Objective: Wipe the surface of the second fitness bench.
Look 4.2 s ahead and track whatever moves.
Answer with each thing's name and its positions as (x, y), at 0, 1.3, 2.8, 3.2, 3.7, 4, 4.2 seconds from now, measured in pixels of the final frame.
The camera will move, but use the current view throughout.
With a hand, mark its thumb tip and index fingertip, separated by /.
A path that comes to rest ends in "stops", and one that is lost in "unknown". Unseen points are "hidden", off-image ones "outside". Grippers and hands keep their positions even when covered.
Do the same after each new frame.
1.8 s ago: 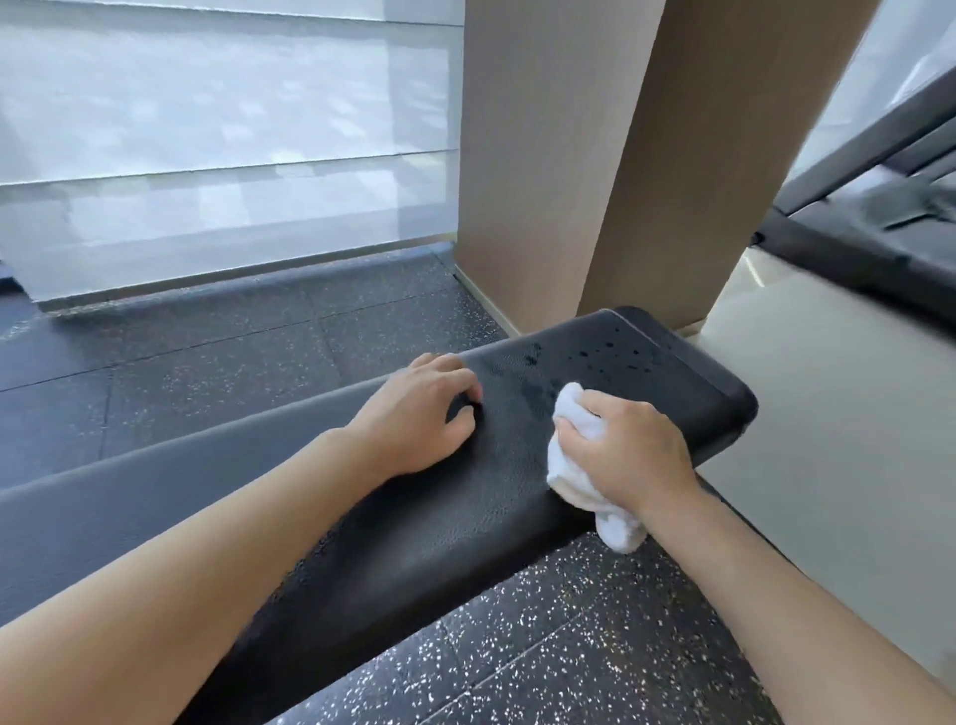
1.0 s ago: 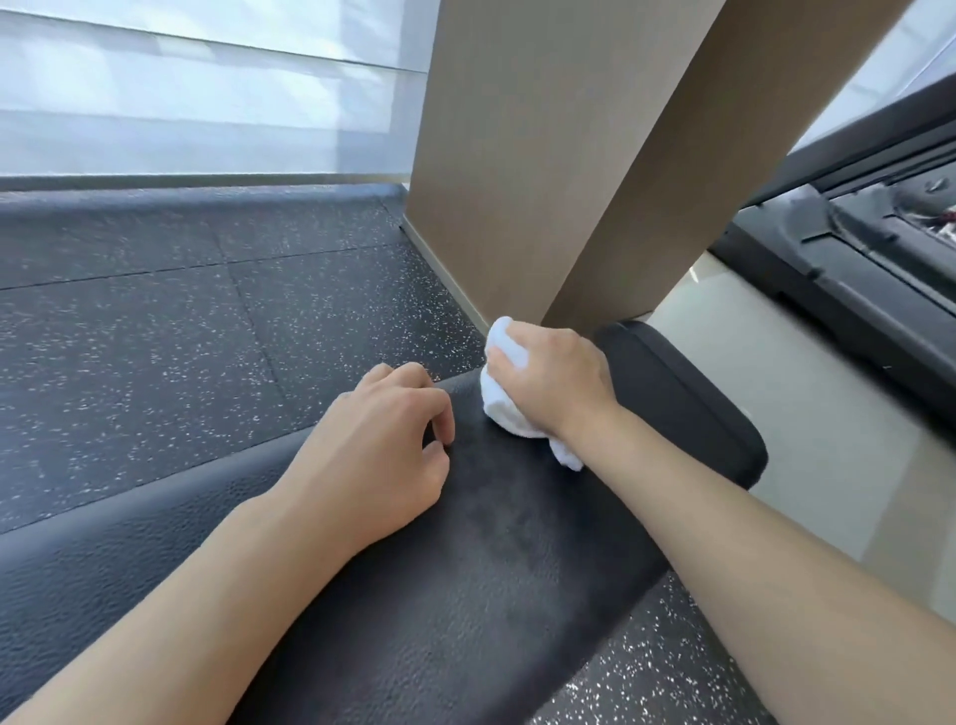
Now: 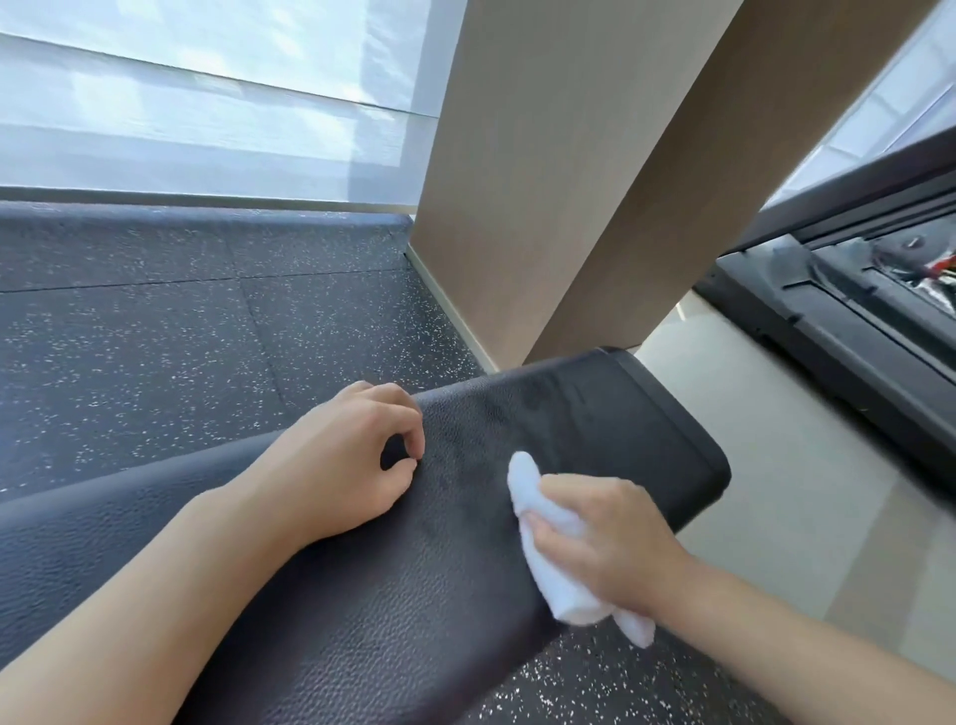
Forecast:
white towel: (556, 556) (524, 530) (526, 436) (511, 567) (503, 588) (507, 436) (495, 599)
left hand: (411, 462)/(416, 464) (405, 447)/(415, 454) (430, 481)/(442, 428) (423, 508)/(439, 417) stops
right hand: (534, 521)/(572, 530) (501, 503)/(498, 488) (514, 396)/(504, 394) (489, 542)/(478, 523) (482, 564)/(468, 554) (497, 395)/(496, 416) (474, 578)/(456, 572)

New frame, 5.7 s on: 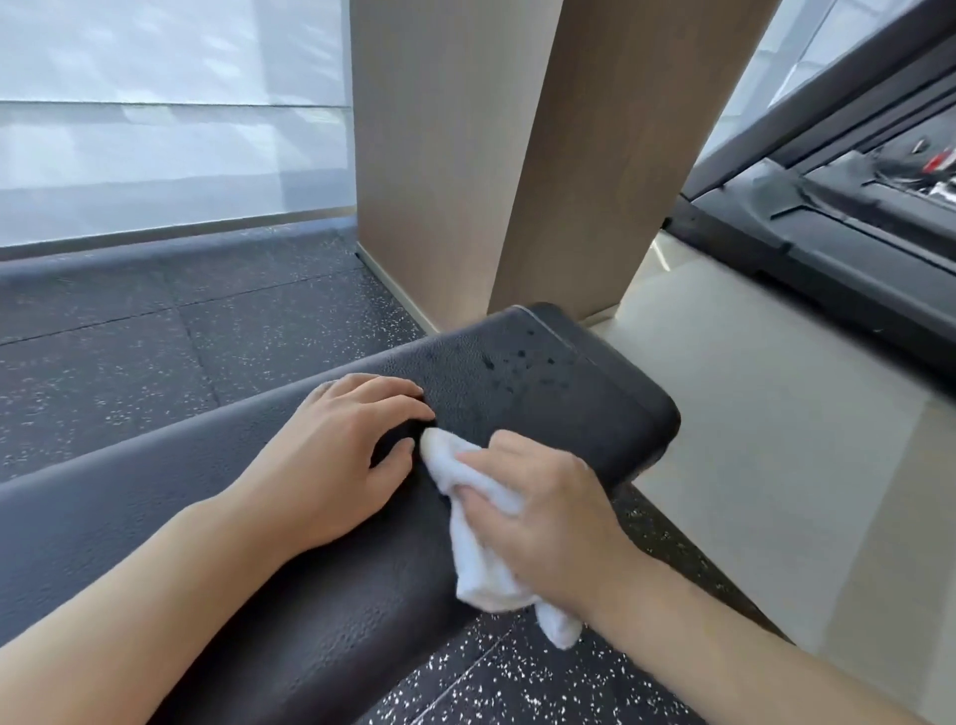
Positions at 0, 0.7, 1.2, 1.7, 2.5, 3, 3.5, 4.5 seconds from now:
white towel: (476, 535) (601, 498) (537, 503) (523, 474) (483, 357) (522, 365) (487, 421) (480, 396)
left hand: (408, 446)/(434, 418) (441, 487)/(469, 466) (442, 481)/(467, 464) (404, 443)/(424, 446) (389, 428)/(400, 416) (397, 430)/(398, 418) (393, 435)/(403, 416) (404, 450)/(420, 412)
right hand: (467, 482)/(463, 483) (591, 448)/(588, 457) (511, 471)/(541, 457) (498, 428)/(539, 443) (473, 317)/(474, 338) (508, 315)/(534, 341) (461, 385)/(491, 402) (471, 345)/(490, 373)

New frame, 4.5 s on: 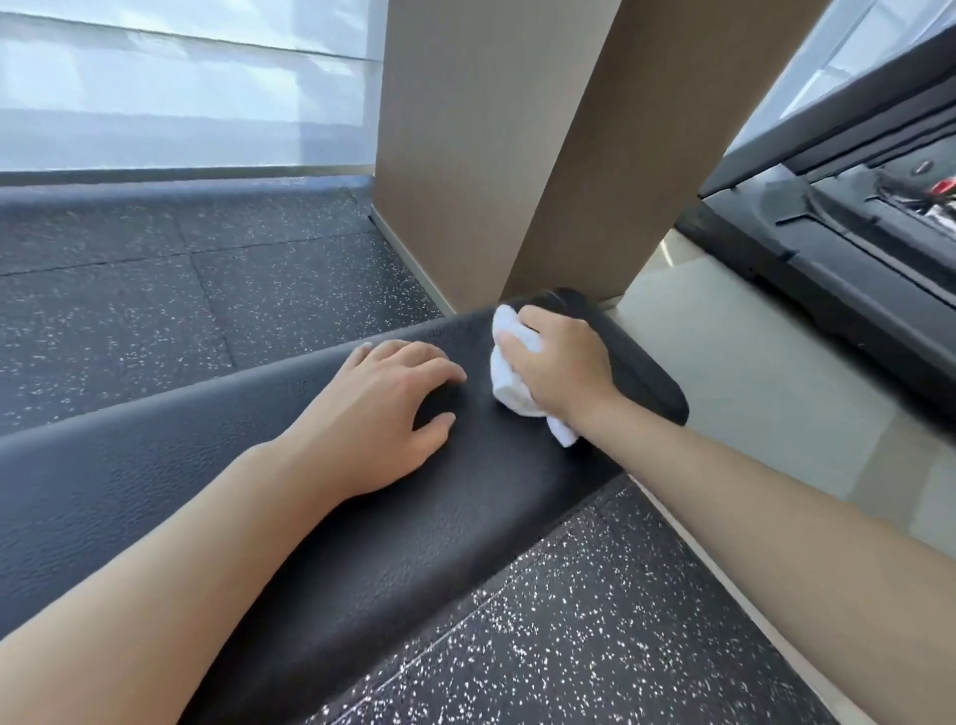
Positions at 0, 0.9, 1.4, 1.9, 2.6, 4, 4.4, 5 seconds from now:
white towel: (514, 374) (561, 409) (550, 387) (561, 315) (575, 305) (567, 342) (507, 462) (321, 368)
left hand: (452, 418)/(465, 384) (460, 417)/(476, 390) (457, 411)/(481, 399) (529, 391)/(546, 382) (536, 392)/(552, 384) (519, 404)/(544, 385) (335, 474)/(367, 433) (320, 482)/(353, 445)
right hand: (510, 326)/(525, 354) (539, 371)/(574, 391) (544, 339)/(557, 367) (554, 284)/(573, 303) (563, 275)/(583, 295) (567, 309)/(566, 318) (483, 423)/(497, 423) (293, 325)/(316, 339)

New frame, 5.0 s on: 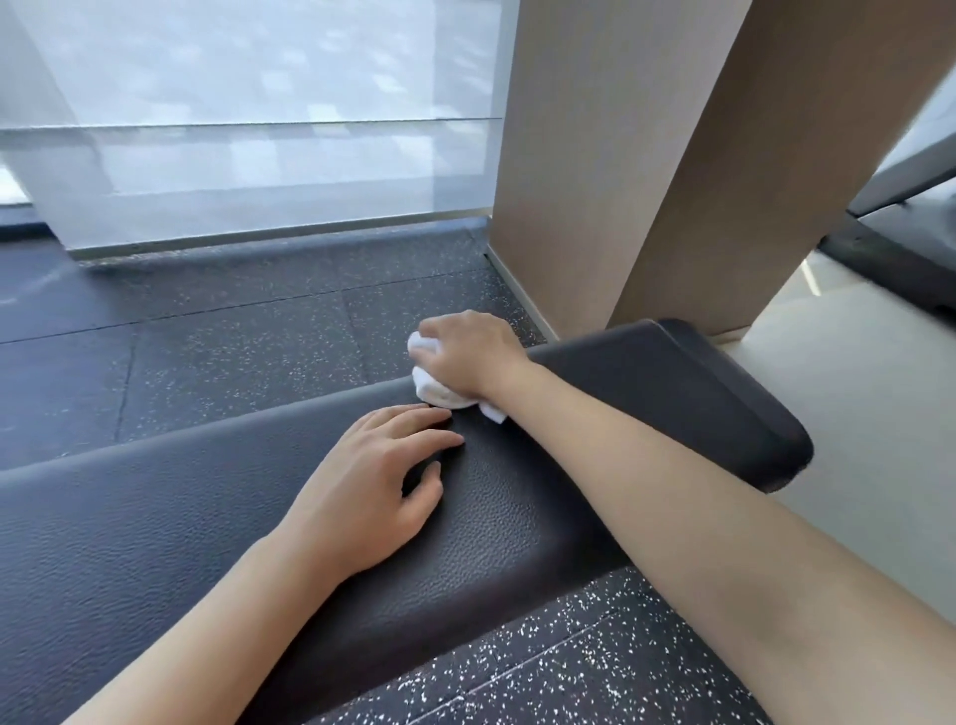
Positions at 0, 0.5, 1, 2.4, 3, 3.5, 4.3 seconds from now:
white towel: (439, 383) (647, 343) (793, 446) (673, 377) (644, 346) (575, 404) hidden
left hand: (434, 473)/(462, 446) (577, 442)/(590, 421) (673, 421)/(684, 399) (523, 449)/(546, 423) (523, 450)/(549, 422) (513, 446)/(515, 404) unknown
right hand: (420, 346)/(437, 358) (647, 313)/(649, 326) (794, 402)/(807, 425) (676, 341)/(687, 363) (652, 313)/(651, 331) (569, 377)/(567, 365) unknown

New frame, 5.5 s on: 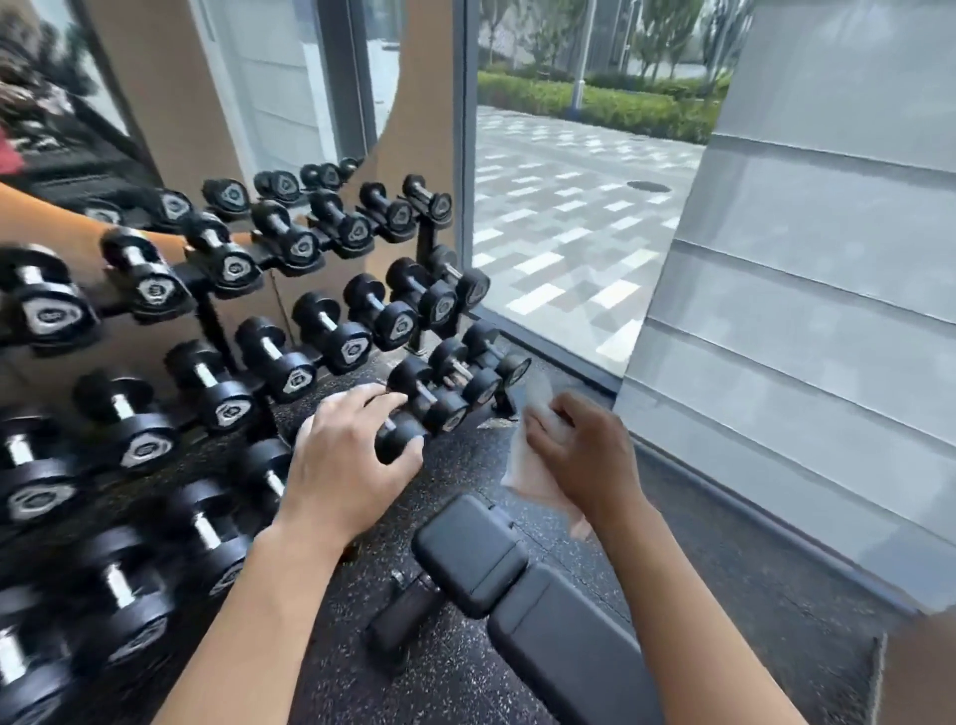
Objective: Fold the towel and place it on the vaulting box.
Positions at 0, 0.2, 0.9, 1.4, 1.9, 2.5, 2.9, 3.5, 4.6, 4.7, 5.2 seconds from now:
white towel: (532, 456) (375, 438) outside outside outside outside hidden outside outside outside outside
left hand: (418, 440)/(404, 399) (243, 439)/(236, 400) outside outside outside unknown
right hand: (528, 416)/(553, 431) (370, 402)/(396, 412) outside outside outside outside unknown

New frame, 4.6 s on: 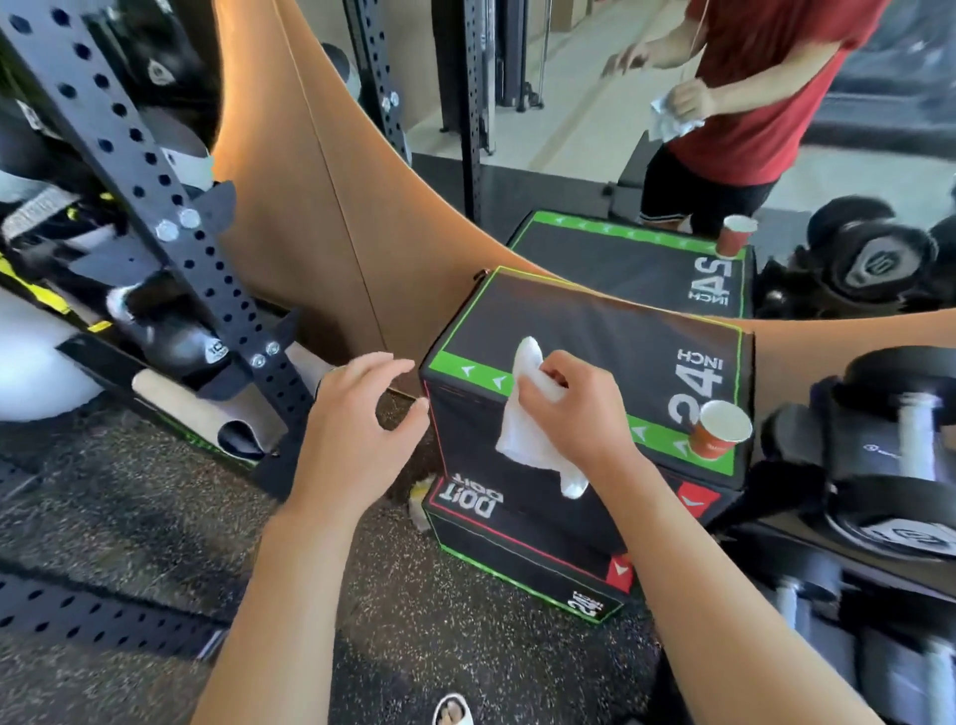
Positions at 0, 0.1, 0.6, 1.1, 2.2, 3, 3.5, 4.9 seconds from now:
white towel: (530, 422) (520, 407) (547, 352) (594, 322) (587, 350) (589, 330) (591, 325) (535, 339)
left hand: (419, 399)/(412, 364) (413, 377)/(409, 344) (459, 307)/(461, 279) (537, 281)/(540, 258) (578, 354)/(574, 354) (608, 345)/(586, 343) (591, 332)/(575, 335) (509, 342)/(518, 331)
right hand: (533, 380)/(557, 395) (521, 365)/(545, 382) (551, 317)/(576, 334) (602, 293)/(623, 310) (615, 357)/(621, 371) (602, 328)/(607, 341) (596, 322)/(601, 332) (589, 366)/(596, 365)

